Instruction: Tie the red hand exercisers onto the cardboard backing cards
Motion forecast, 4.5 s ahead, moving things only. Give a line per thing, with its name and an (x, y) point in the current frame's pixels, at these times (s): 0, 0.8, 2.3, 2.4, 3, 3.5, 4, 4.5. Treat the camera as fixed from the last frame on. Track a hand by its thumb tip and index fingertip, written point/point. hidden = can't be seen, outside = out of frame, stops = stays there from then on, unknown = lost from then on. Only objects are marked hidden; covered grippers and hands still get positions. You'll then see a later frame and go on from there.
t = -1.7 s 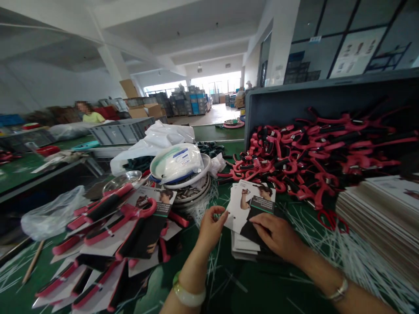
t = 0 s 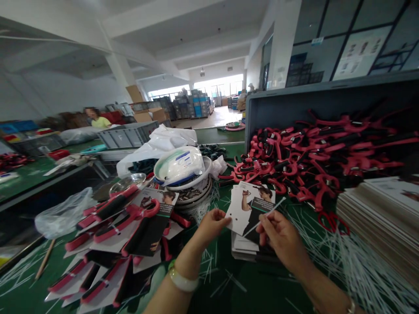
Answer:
printed cardboard backing card: (253, 218) (259, 215) (279, 217) (282, 217) (283, 214) (264, 216) (261, 213) (260, 218)
white zip tie: (264, 216) (282, 224) (278, 223) (284, 223) (283, 221) (254, 219) (244, 215) (248, 227)
left hand: (232, 217)/(225, 218) (261, 235)/(254, 238) (266, 210)/(267, 214) (276, 212)/(277, 218) (283, 209)/(279, 218) (257, 224)/(255, 217) (241, 215)/(240, 216) (242, 226)/(241, 213)
right hand: (259, 216)/(262, 225) (268, 228)/(272, 239) (287, 233)/(282, 217) (291, 231)/(286, 216) (292, 231)/(288, 218) (266, 242)/(260, 231) (251, 242)/(246, 225) (304, 175)/(308, 179)

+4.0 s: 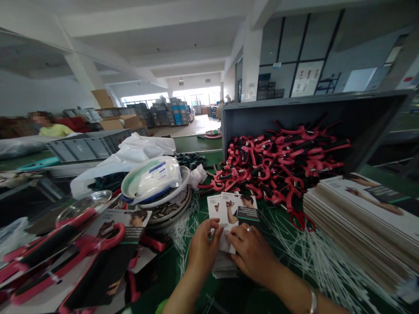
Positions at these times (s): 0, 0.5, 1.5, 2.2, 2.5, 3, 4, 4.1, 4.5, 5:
printed cardboard backing card: (240, 223) (239, 229) (234, 232) stops
red and black hand exerciser: hidden (284, 185) (236, 227) stops
white zip tie: (224, 228) (228, 240) hidden hidden hidden hidden hidden hidden hidden hidden
left hand: (220, 229)/(219, 229) (222, 240)/(221, 226) (219, 240)/(214, 224) (222, 243)/(216, 223) (224, 216)/(223, 208) (237, 211)/(240, 211) (235, 214)/(240, 215) (235, 214)/(240, 215) (240, 216)/(242, 215) (234, 214)/(239, 216)
right hand: (231, 257)/(226, 239) (275, 179)/(278, 183) (247, 240)/(244, 234) (241, 231)/(237, 235) (240, 224)/(235, 225) (239, 214)/(238, 220) (237, 216)/(239, 223) (237, 216)/(240, 225) (239, 220)/(241, 225) (234, 220)/(230, 218)

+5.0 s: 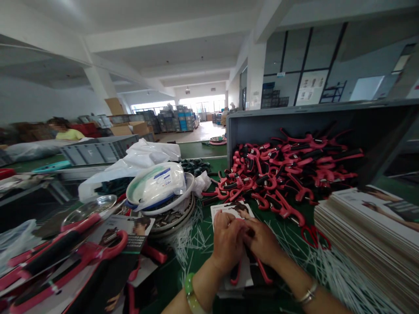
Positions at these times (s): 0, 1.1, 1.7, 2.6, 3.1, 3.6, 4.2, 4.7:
printed cardboard backing card: (240, 246) (236, 239) (237, 241) (235, 236) stops
red and black hand exerciser: (245, 237) (235, 233) (237, 234) (229, 231) stops
left hand: (240, 226)/(246, 228) (234, 234)/(233, 228) (234, 230)/(230, 221) (219, 243)/(224, 239) (219, 243)/(224, 240) (218, 244)/(224, 242) (224, 244)/(228, 242) (228, 244)/(231, 244)
right hand: (240, 231)/(235, 229) (242, 237)/(241, 244) (249, 244)/(246, 250) (231, 240)/(230, 237) (230, 240)/(227, 229) (227, 243)/(222, 232) (228, 244)/(222, 241) (231, 242)/(228, 246)

